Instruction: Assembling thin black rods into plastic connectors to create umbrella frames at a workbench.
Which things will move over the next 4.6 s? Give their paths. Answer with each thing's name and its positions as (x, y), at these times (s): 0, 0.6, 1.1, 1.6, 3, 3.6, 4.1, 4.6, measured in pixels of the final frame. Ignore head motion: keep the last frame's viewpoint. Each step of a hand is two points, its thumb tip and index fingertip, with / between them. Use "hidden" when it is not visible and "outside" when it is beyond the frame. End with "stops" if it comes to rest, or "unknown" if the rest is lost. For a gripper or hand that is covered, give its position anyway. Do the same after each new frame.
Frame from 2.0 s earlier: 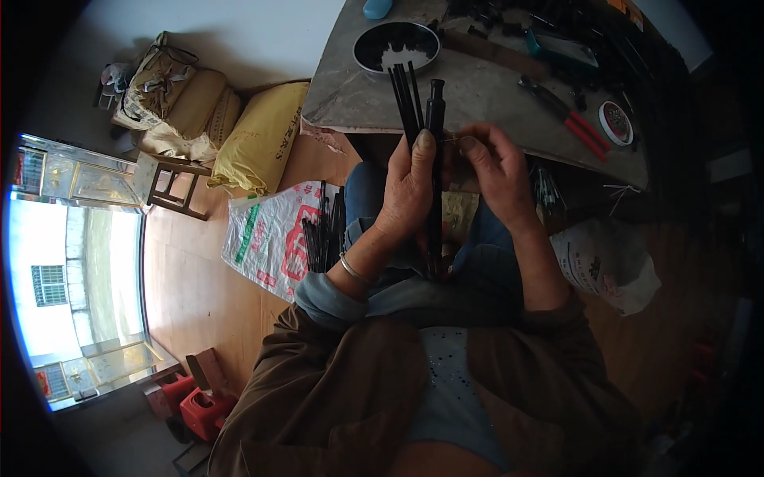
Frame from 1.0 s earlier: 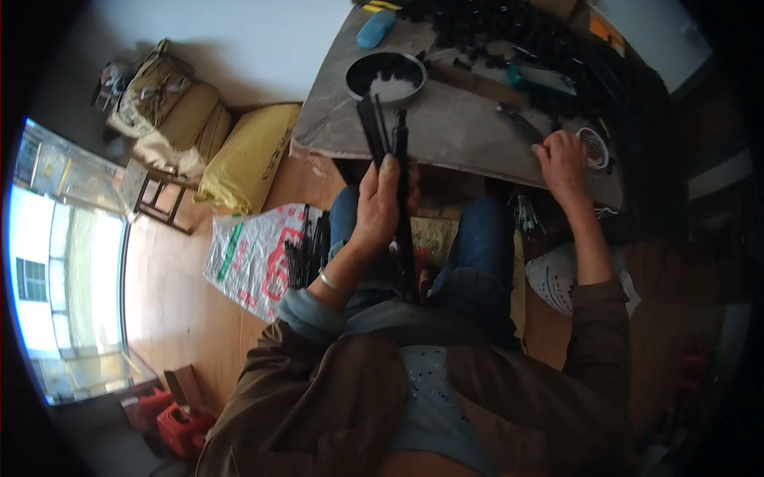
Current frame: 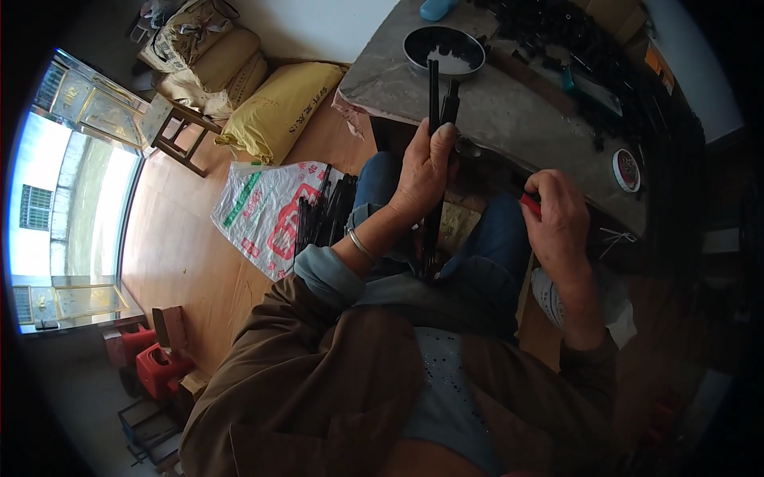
black umbrella rib bundle: (438, 179) (450, 178) (462, 185) (463, 188) (470, 190) (470, 190) (459, 184) (462, 183)
red-handled pincer pliers: (511, 185) (510, 225) (515, 239) (518, 241) (545, 230) (541, 218) (551, 208) (549, 206)
left hand: (450, 124)/(454, 138) (466, 127)/(473, 152) (467, 134)/(481, 166) (466, 136)/(484, 166) (476, 134)/(493, 171) (486, 139)/(495, 165) (480, 129)/(478, 158) (486, 133)/(484, 155)
right hand: (529, 201)/(534, 185) (518, 232)/(512, 228) (540, 246)/(520, 265) (545, 257)/(516, 277) (535, 249)/(534, 261) (542, 241)/(554, 238) (562, 232)/(582, 200) (551, 219)/(574, 193)

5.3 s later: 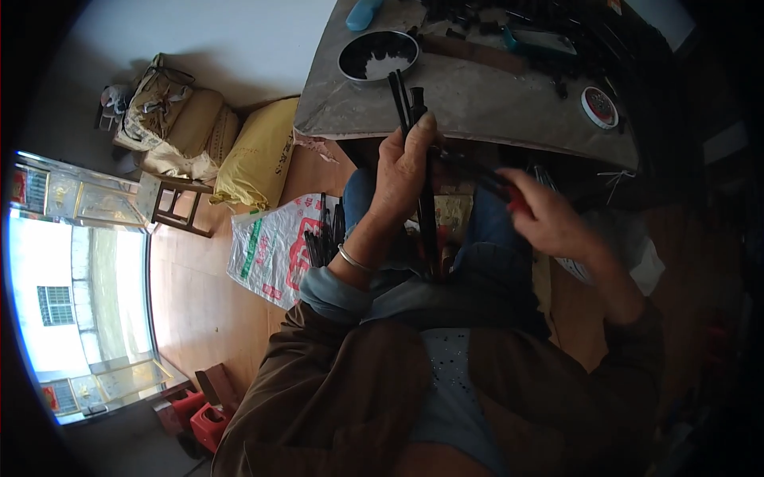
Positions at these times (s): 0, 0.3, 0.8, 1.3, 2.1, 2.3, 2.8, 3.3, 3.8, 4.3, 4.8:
black umbrella rib bundle: (425, 184) (428, 181) (427, 185) (427, 186) (429, 188) (435, 189) (422, 186) (420, 186) (422, 187) (416, 175) (432, 169)
red-handled pincer pliers: (497, 186) (496, 216) (500, 216) (506, 211) (496, 222) (507, 231) (483, 233) (482, 232) (477, 228) (497, 199) (596, 87)
left hand: (424, 117)/(440, 141) (414, 115)/(444, 148) (415, 124)/(445, 153) (411, 125)/(444, 151) (422, 128)/(449, 158) (423, 131)/(454, 161) (405, 125)/(446, 162) (399, 119)/(449, 161) (403, 118)/(453, 166) (396, 111)/(431, 140) (412, 109)/(445, 138)
right hand: (511, 219)/(504, 187) (506, 248)/(505, 240) (520, 258)/(512, 244) (518, 246)/(509, 229) (524, 228)/(507, 258) (546, 244)/(522, 274) (498, 256)/(478, 272) (482, 241)/(460, 240) (471, 237)/(481, 267) (502, 209)/(497, 200) (597, 98)/(603, 97)

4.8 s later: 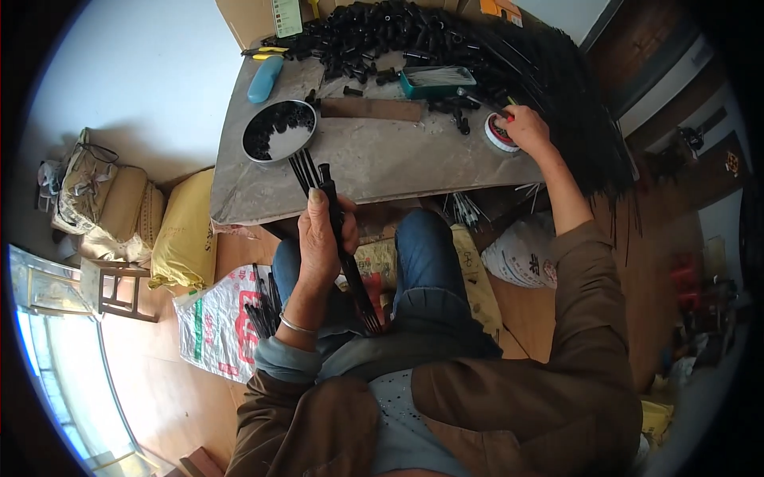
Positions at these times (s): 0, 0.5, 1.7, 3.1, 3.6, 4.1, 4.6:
black umbrella rib bundle: (343, 244) (348, 242) (304, 263) (310, 268) stops
red-handled pincer pliers: (497, 110) (506, 95) (304, 202) (296, 232) (299, 233) (302, 231) (354, 294)
left hand: (312, 191)/(350, 210) (321, 187)/(358, 205) (272, 218)/(307, 224) (266, 215)/(310, 206) (267, 215)/(312, 207) (271, 217)/(321, 209) (269, 212)/(323, 226)
right hand: (499, 121)/(505, 117) (505, 105)/(508, 105) (304, 191)/(310, 200) (306, 218)/(313, 234) (309, 218)/(314, 232) (305, 225)/(308, 218) (385, 292)/(376, 284)

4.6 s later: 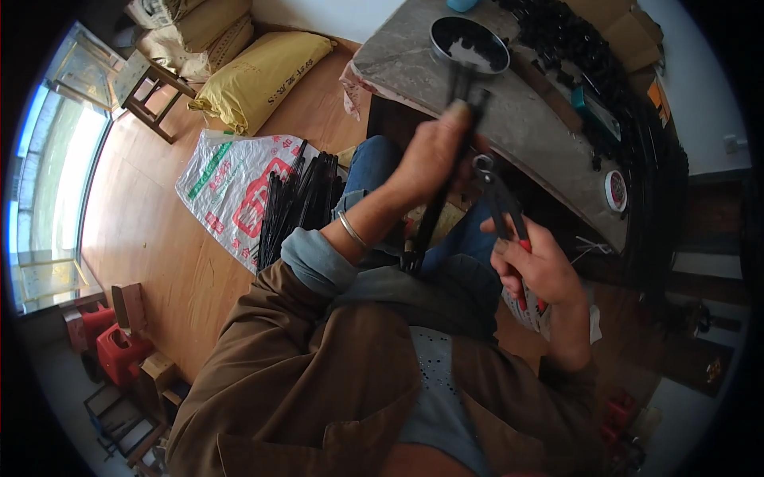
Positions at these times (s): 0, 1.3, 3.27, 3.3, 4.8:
black umbrella rib bundle: (448, 179) (469, 189) (471, 220) (470, 220) (482, 191)
red-handled pincer pliers: (511, 229) (550, 243) (569, 150) stops
left hand: (454, 100)/(478, 150) (491, 118)/(499, 169) (533, 188)/(530, 173) (526, 181)/(524, 168) (494, 57)/(486, 54)
right hand: (501, 243)/(488, 231) (530, 246)/(519, 249) (450, 190)/(463, 178) (451, 191)/(463, 178) (496, 177)/(493, 173)

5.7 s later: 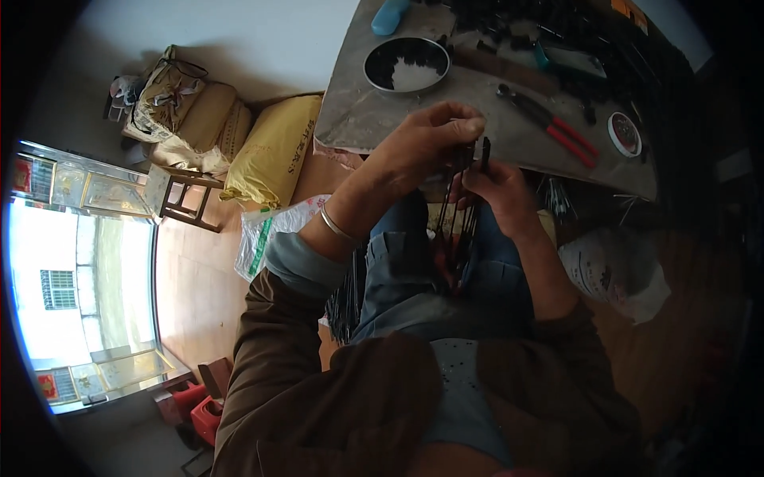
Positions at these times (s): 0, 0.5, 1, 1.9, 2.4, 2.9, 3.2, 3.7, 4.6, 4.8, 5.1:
left hand: (472, 120)/(478, 125) (452, 129)/(472, 139) (453, 131)/(465, 142) (456, 125)/(470, 143) (463, 130)/(472, 139) (454, 132)/(477, 135) (450, 133)/(472, 141) (451, 129)/(469, 135) (473, 153)/(474, 131) (466, 159)/(471, 139) (469, 166)/(473, 147)

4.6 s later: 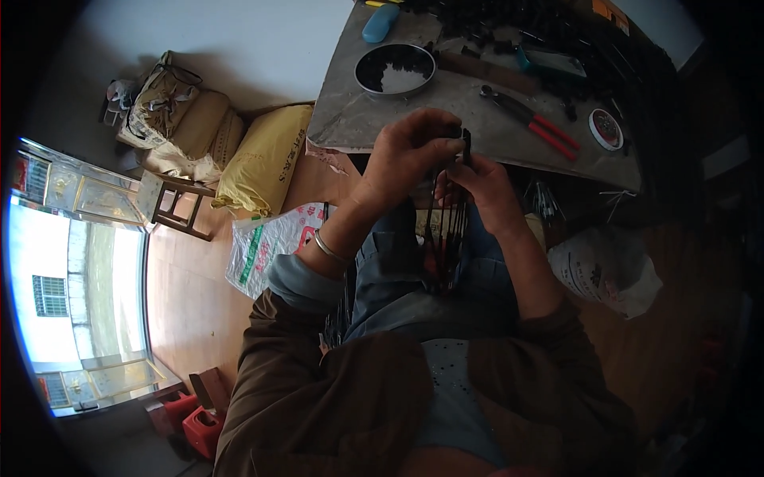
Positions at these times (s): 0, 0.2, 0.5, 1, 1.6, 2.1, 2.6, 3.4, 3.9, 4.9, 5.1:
black umbrella rib bundle: (449, 215) (452, 216) (450, 219) (452, 222) (441, 213) (444, 217) (444, 223) (441, 218) (440, 229) (419, 222) (417, 222)
red-handled pincer pliers: (531, 120) (531, 120) (531, 120) (531, 120) (531, 120) (531, 120) (531, 120) (531, 120) (531, 120) (519, 155) (518, 149)
small black plastic connector: (456, 138) (454, 140) (455, 145) (461, 164) (445, 136) (438, 144) (438, 156) hidden hidden hidden hidden
left hand: (456, 142)/(457, 123) (451, 148)/(454, 131) (453, 154)/(457, 137) (454, 159)/(472, 148) (456, 143)/(443, 131) (446, 154)/(442, 142) (452, 163)/(455, 165) (431, 137)/(449, 160) (407, 138)/(442, 174) (396, 119)/(441, 152) (394, 119)/(438, 150)
right hand: (452, 167)/(446, 175) (466, 160)/(453, 165) (455, 170)/(450, 176) (453, 186)/(448, 187) (441, 159)/(445, 175) (450, 165)/(447, 173) (449, 175)/(446, 192) (467, 147)/(471, 158) (453, 158)/(447, 172) (533, 170)/(541, 147) (536, 158)/(537, 139)

